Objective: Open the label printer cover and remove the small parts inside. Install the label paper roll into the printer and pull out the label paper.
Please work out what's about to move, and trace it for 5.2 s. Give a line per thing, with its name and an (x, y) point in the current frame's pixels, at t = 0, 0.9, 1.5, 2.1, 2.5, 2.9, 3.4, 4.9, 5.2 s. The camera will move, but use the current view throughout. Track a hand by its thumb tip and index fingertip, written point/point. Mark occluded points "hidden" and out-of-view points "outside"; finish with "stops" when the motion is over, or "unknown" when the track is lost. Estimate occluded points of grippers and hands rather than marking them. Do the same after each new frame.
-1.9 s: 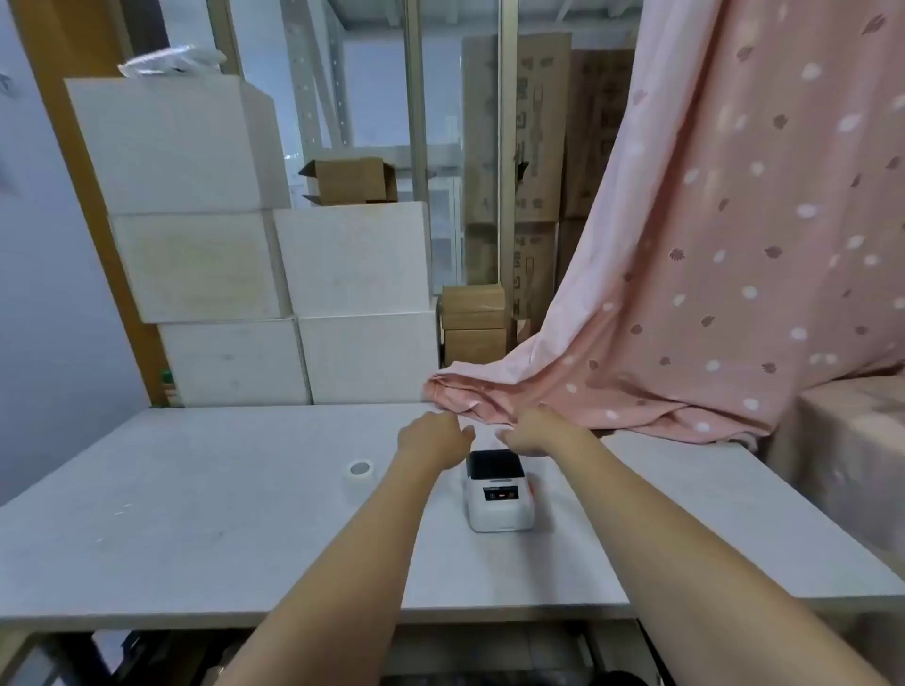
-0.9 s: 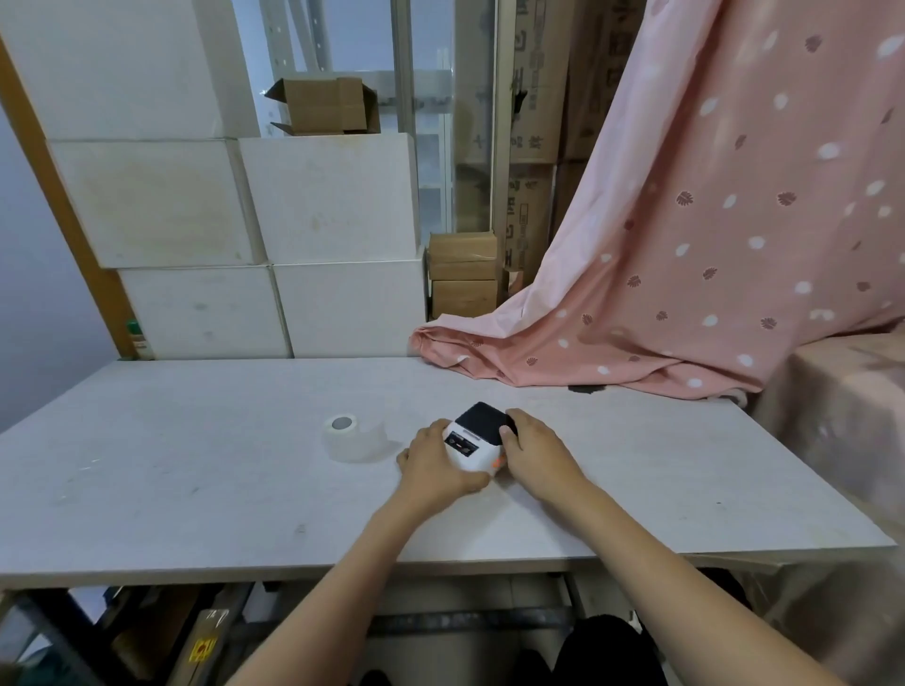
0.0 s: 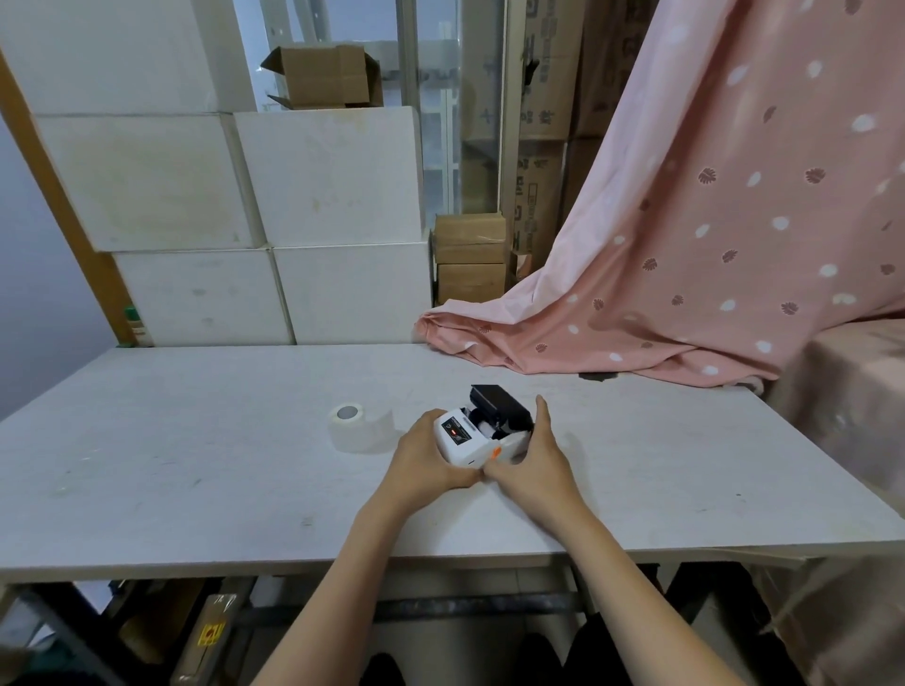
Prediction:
white label printer with black cover: (481, 431) (478, 435) (484, 432) (528, 456) (527, 454) (529, 459) (525, 458) (516, 432) (506, 433)
small white roll core: hidden hidden (492, 430) (522, 448) (588, 436) stops
left hand: (483, 473)/(459, 422) (485, 474)/(465, 416) (486, 473)/(464, 415) (517, 506)/(501, 433) (509, 481)/(515, 440) (510, 471)/(519, 447) (507, 467)/(515, 450) (489, 443)/(484, 423) (493, 451)/(492, 430)
right hand: (485, 465)/(540, 394) (511, 452)/(482, 400) (533, 417)/(519, 392) (498, 392)/(528, 418) (533, 411)/(527, 416) (537, 444)/(523, 451) (523, 445)/(513, 449) (490, 468)/(532, 441) (495, 475)/(513, 447)

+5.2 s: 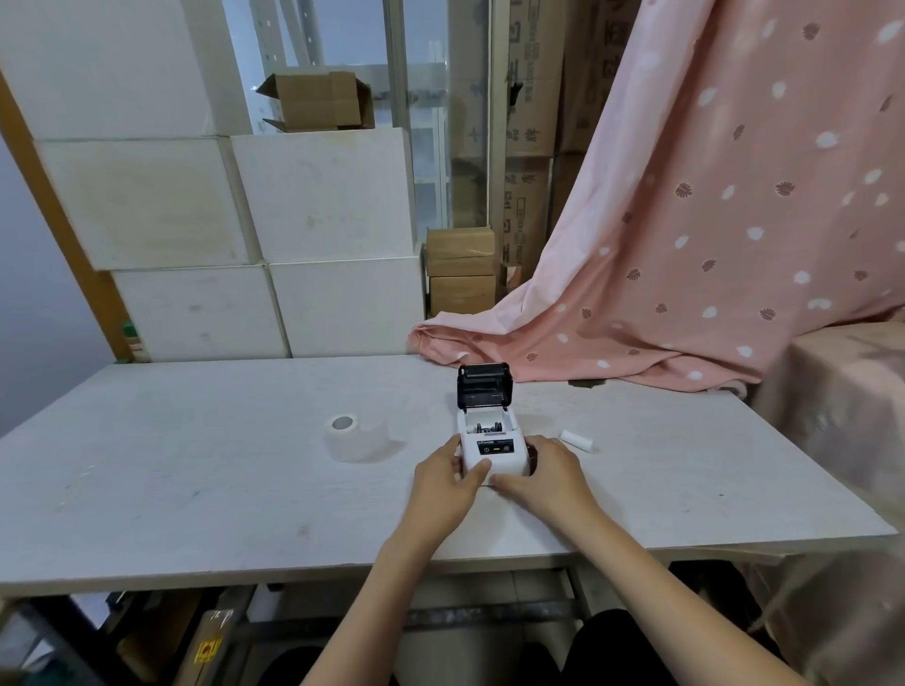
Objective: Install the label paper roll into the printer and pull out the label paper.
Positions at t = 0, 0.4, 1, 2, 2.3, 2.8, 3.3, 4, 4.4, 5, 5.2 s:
white label printer with black cover: (491, 437) (469, 418) (469, 418) (469, 418) (469, 418) (469, 418) (469, 418) (488, 444) (514, 446) stops
white label paper roll: (345, 437) (346, 434) (346, 430) (396, 422) (408, 426) (410, 432) (419, 437) (510, 392) (519, 398) stops
left hand: (484, 457)/(483, 437) (388, 427)/(372, 391) (360, 443)/(350, 419) (397, 417)/(398, 438) (413, 422)/(415, 436) (421, 421)/(420, 434) (430, 424)/(424, 444) (474, 478)/(478, 427) (512, 472)/(503, 417) (514, 459)/(507, 436) (514, 459)/(503, 430)
right hand: (487, 481)/(504, 453) (440, 418)/(444, 388) (370, 432)/(368, 422) (383, 440)/(391, 393) (400, 438)/(402, 403) (407, 439)/(405, 391) (411, 449)/(415, 422) (501, 398)/(525, 397) (513, 405)/(559, 387) (512, 402)/(533, 399) (511, 403)/(528, 396)

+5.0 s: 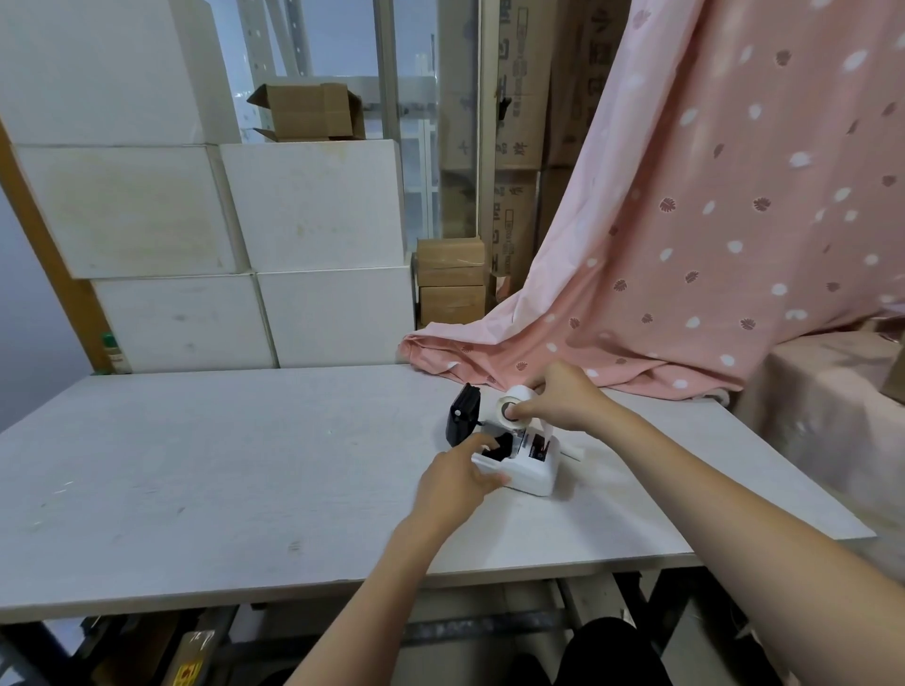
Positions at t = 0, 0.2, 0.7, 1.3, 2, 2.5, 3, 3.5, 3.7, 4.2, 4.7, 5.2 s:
white label paper roll: (515, 407) (514, 406) (502, 428) (491, 435) (489, 434) (497, 442) (500, 439) (503, 439) (505, 440) (503, 440) (515, 438) hidden
left hand: (508, 469)/(500, 446) (507, 469)/(496, 440) (500, 471)/(489, 462) (499, 472)/(483, 464) (500, 471)/(483, 458) (501, 471)/(486, 419) (503, 468)/(500, 423) (505, 472)/(505, 425) (500, 464)/(494, 440) (459, 447)/(436, 402) (491, 467)/(488, 412) (517, 488)/(515, 438)
right hand: (506, 412)/(526, 408) (504, 413)/(521, 406) (491, 438)/(508, 426) (503, 448)/(515, 432) (510, 447)/(515, 428) (518, 432)/(505, 409) (561, 430)/(534, 417) (547, 442)/(554, 444) (554, 450)/(557, 452) (575, 455)/(578, 457) stops

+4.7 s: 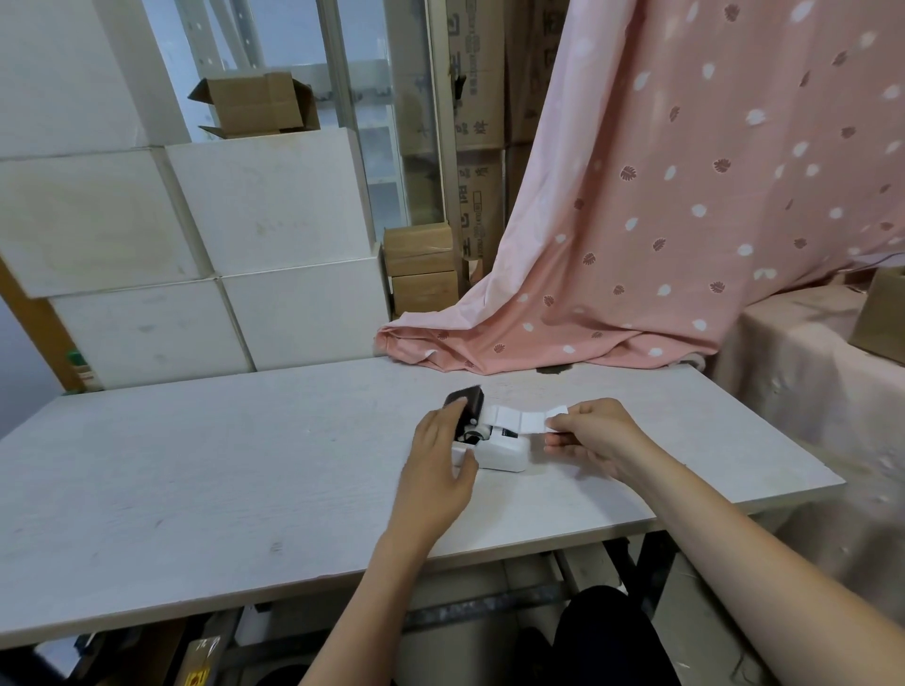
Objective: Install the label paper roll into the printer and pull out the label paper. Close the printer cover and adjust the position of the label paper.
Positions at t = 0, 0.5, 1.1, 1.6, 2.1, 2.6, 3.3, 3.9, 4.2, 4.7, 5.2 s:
white label printer with black cover: (488, 440) (497, 441) (498, 440) (460, 446) stops
left hand: (467, 450)/(461, 396) (495, 468)/(491, 419) (534, 466)/(489, 423) (429, 425)/(450, 417) (442, 419)/(420, 420) (449, 427)/(430, 432) (437, 466)/(429, 441) (436, 461)/(430, 437) (453, 466)/(449, 443) (442, 474)/(429, 441) (442, 474)/(426, 443)
right hand: (551, 427)/(554, 425) (550, 426)/(551, 427) (549, 375)/(525, 407) (486, 398)/(484, 421) (464, 414)/(468, 416) (460, 417)/(468, 414) (476, 454)/(460, 442) (467, 442)/(473, 428) (458, 458)/(457, 439) (475, 462)/(468, 440) (472, 463)/(467, 437)

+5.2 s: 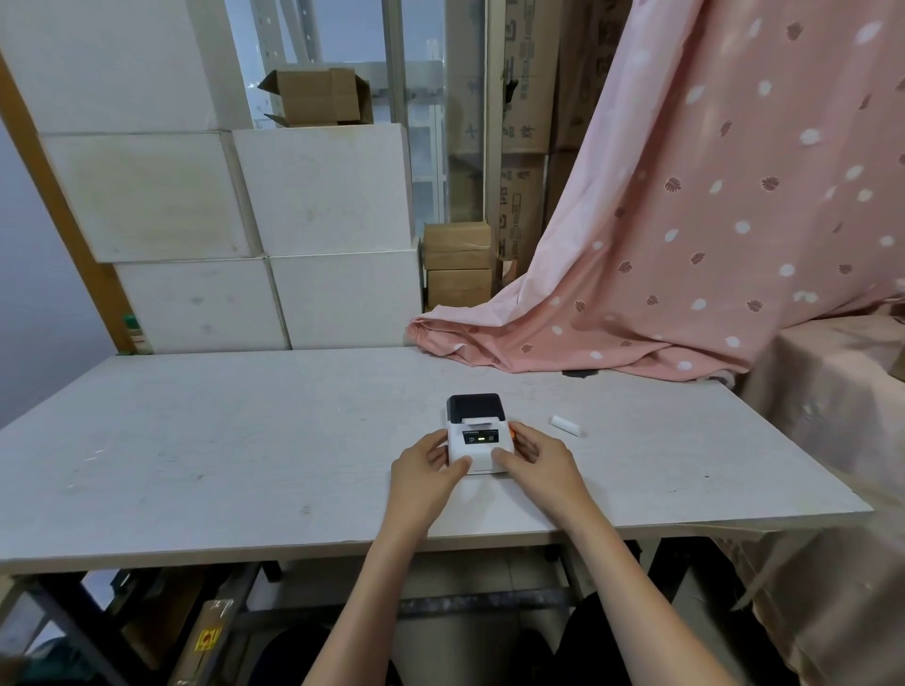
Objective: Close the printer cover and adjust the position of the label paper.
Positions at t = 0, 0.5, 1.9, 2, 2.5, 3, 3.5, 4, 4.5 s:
right hand: (495, 452)/(493, 426) (496, 454)/(491, 431) (495, 453)/(496, 424) (494, 452)/(495, 423) (495, 452)/(497, 423) (496, 451)/(498, 425) (499, 450)/(498, 425) (498, 433)/(498, 423) (494, 432)/(504, 419)

